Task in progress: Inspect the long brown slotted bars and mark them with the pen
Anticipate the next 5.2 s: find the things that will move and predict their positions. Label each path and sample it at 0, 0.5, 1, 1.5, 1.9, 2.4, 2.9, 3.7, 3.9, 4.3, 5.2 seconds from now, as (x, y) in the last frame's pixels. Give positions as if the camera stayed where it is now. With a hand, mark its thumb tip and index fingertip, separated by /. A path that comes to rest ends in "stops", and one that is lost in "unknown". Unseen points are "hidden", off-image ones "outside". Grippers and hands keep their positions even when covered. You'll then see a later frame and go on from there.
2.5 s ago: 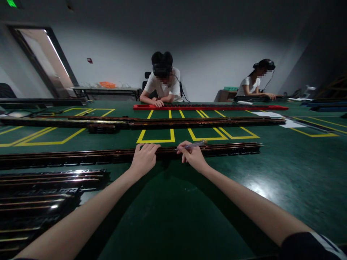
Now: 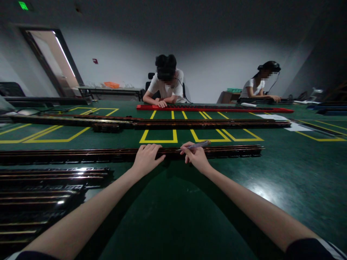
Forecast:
long brown slotted bar: (130, 155) (130, 155) (130, 155) (130, 155) (130, 155) (129, 155) (125, 155) (121, 155) stops
translucent purple pen: (195, 146) (195, 146) (198, 144) (202, 144) (202, 144) (201, 144) (199, 144) (200, 143) (202, 142) stops
left hand: (165, 154)/(162, 148) (165, 154)/(162, 148) (164, 154)/(161, 148) (161, 153)/(161, 148) (161, 153)/(162, 147) (160, 153)/(163, 148) (156, 152)/(163, 147) (153, 152)/(163, 146) (157, 153)/(163, 146) (164, 154)/(162, 147) (161, 152)/(162, 146)
right hand: (181, 147)/(181, 151) (181, 146)/(181, 151) (183, 145)/(183, 150) (187, 143)/(187, 149) (186, 143)/(186, 149) (185, 144)/(186, 150) (184, 144)/(184, 149) (185, 144)/(185, 150) (188, 142)/(187, 148) (190, 141)/(189, 148) (187, 143)/(187, 148)

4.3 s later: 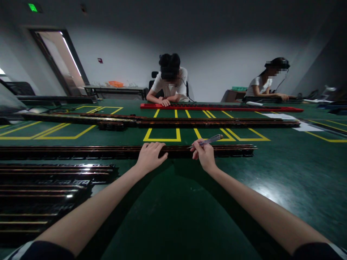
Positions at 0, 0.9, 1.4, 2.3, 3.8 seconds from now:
long brown slotted bar: (126, 152) (124, 153) (120, 152) (117, 152) (113, 152)
left hand: (167, 152)/(166, 146) (165, 151)/(166, 145) (160, 150)/(166, 144) (159, 151)/(165, 145) (162, 150)/(166, 146)

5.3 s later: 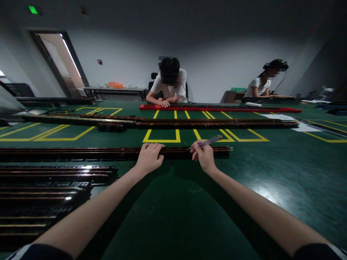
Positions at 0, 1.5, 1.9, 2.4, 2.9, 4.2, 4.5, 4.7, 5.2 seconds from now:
long brown slotted bar: (107, 154) (102, 153) (99, 154) (96, 154) (96, 154) (92, 154) (89, 154) stops

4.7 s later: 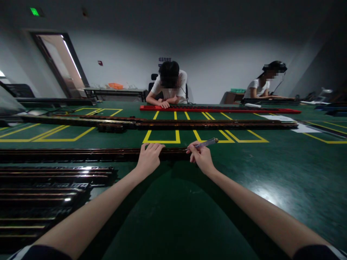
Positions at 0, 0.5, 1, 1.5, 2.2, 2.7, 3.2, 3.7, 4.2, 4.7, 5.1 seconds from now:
long brown slotted bar: (88, 155) (87, 155) (86, 155) (86, 155) (86, 154) (84, 155) (83, 155) stops
translucent purple pen: (203, 144) (208, 143) (206, 144) (208, 143) (207, 145) (210, 144) (213, 142) (210, 143) (208, 143) (211, 143) (214, 142)
left hand: (156, 152)/(165, 147) (156, 152)/(165, 147) (155, 152)/(165, 147) (161, 154)/(165, 147) (165, 153)/(164, 148) (161, 153)/(164, 147) (159, 152)/(165, 147) (158, 152)/(164, 147) stops
right hand: (189, 144)/(188, 150) (195, 141)/(194, 148) (192, 143)/(193, 149) (192, 144)/(193, 149) (192, 145)/(193, 150) (194, 143)/(194, 148) (198, 141)/(198, 147) (195, 142)/(195, 148) (193, 143)/(193, 149) (196, 142)/(195, 147) (200, 140)/(199, 147)

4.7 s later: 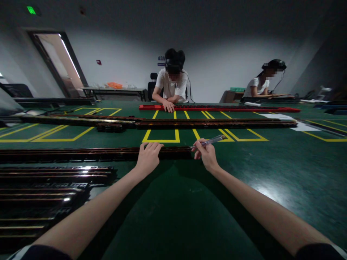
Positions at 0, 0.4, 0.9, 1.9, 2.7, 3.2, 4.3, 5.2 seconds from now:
long brown slotted bar: (79, 155) (79, 155) (82, 154) (110, 155) (122, 154) (126, 153) (131, 153) (152, 152)
translucent purple pen: (210, 142) (213, 141) (220, 141) (186, 156) (192, 153) (198, 151) (205, 150) (213, 152)
left hand: (155, 151)/(164, 147) (155, 151)/(163, 147) (155, 150)/(159, 145) (163, 153)/(165, 148) (162, 154)/(162, 144) (161, 153)/(162, 144) stops
right hand: (195, 141)/(194, 146) (200, 139)/(199, 146) (206, 137)/(204, 143) (177, 156)/(183, 153) (190, 157)/(189, 151) (200, 154)/(195, 149) (202, 153)/(203, 150) (214, 155)/(209, 149)

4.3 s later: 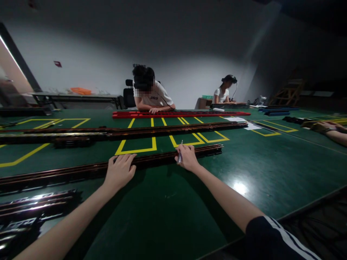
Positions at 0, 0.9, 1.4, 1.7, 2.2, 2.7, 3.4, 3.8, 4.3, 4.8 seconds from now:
long brown slotted bar: (100, 170) (126, 165) (145, 162) (145, 162) (155, 161) (168, 158) (178, 158) (186, 157) (193, 157) (200, 155)
translucent purple pen: (180, 155) (187, 155) (189, 154) (185, 155) (185, 155) (191, 155) (193, 154) (190, 156) stops
right hand: (178, 157)/(178, 155) (188, 158)/(183, 154) (189, 153)/(187, 154) (184, 159)/(181, 154) (184, 158)/(182, 153) (189, 157)/(187, 153) (191, 159)/(190, 154) (192, 155)/(187, 153) (187, 159)/(184, 156) (186, 159)/(183, 154)

